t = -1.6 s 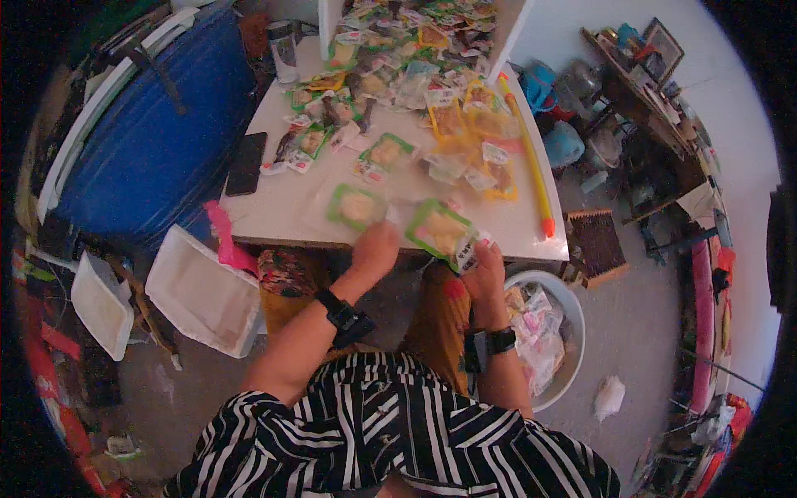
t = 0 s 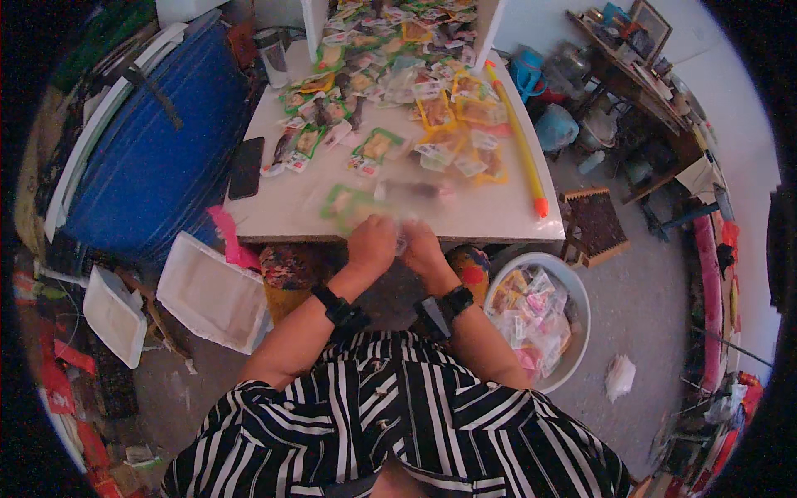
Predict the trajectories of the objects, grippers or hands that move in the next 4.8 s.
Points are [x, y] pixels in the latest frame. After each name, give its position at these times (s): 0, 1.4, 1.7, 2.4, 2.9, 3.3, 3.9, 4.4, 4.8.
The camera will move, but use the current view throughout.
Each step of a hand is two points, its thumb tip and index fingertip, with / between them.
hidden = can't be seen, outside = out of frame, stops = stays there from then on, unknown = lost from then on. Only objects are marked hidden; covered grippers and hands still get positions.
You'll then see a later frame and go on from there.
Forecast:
clear plastic bag: [354, 209] [363, 236] [470, 278] [544, 294] hidden hidden hidden hidden hidden
clear plastic bag: hidden hidden hidden hidden hidden hidden hidden [234, 200] [337, 202]
left hand: [391, 229]/[387, 229] [364, 278]/[367, 254] [348, 287]/[348, 271] [295, 284]/[291, 272] [249, 304]/[238, 295] [239, 313]/[225, 303] [216, 307]/[218, 310] [276, 231]/[271, 231] [350, 222]/[344, 223]
right hand: [405, 223]/[398, 221] [373, 237]/[385, 213] [472, 275]/[489, 233] [541, 309]/[541, 306] [496, 284]/[498, 279] [471, 268]/[475, 258] [466, 267]/[469, 259] [399, 243]/[401, 235] [357, 213]/[354, 216]

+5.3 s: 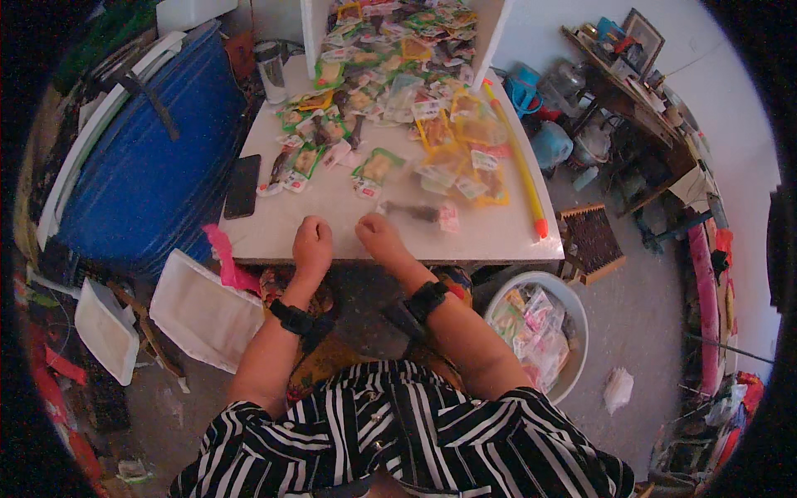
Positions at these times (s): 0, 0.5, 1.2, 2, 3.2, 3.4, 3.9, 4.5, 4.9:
clear plastic bag: [326, 214] [334, 212] [326, 219] [345, 228] [348, 218] stops
dark meat snack packet with pink label: [421, 214] [431, 218] [444, 222] [419, 247] [353, 218] stops
dark meat snack packet with pink label: hidden hidden hidden hidden hidden [440, 187] [428, 227] [426, 260] [467, 259]
left hand: [328, 224]/[324, 224] [353, 239]/[349, 236] [374, 242]/[367, 237] [390, 248]/[389, 236] [390, 252]/[392, 235] [392, 251]/[394, 235] [408, 245]/[404, 238] [432, 264]/[435, 248] [406, 260]/[392, 244]
right hand: [360, 226]/[364, 226] [389, 256]/[393, 233] [441, 257]/[437, 249] [454, 257]/[455, 251] [447, 203]/[453, 199] [447, 211]/[450, 208] [452, 256]/[454, 252] [464, 279]/[458, 278] [494, 281]/[495, 278]

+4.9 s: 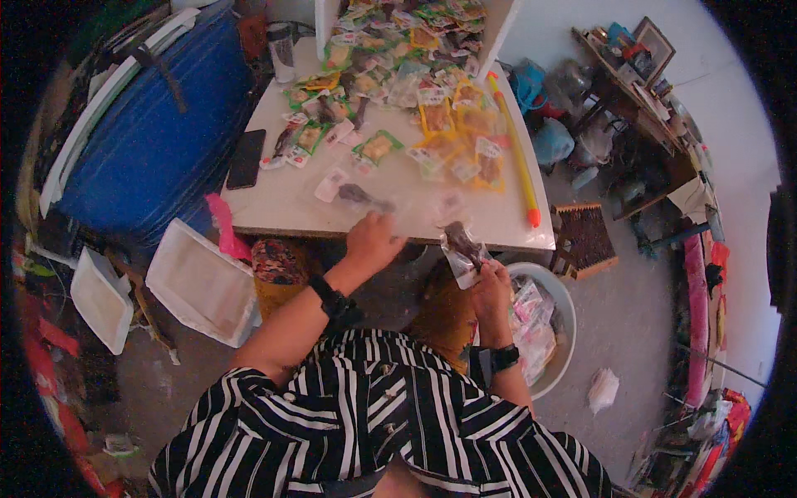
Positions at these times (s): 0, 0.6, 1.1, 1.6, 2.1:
dark meat snack packet with pink label: [460, 242] [417, 243] [360, 210] [355, 207] [357, 202]
left hand: [399, 238]/[388, 221] [392, 226]/[385, 226] [390, 237]/[385, 236] [385, 249]/[384, 239] [361, 231]/[368, 219]
right hand: [484, 265]/[486, 263] [450, 258]/[449, 253] [396, 231]/[395, 230] [387, 227]/[385, 232] [414, 237]/[411, 241]

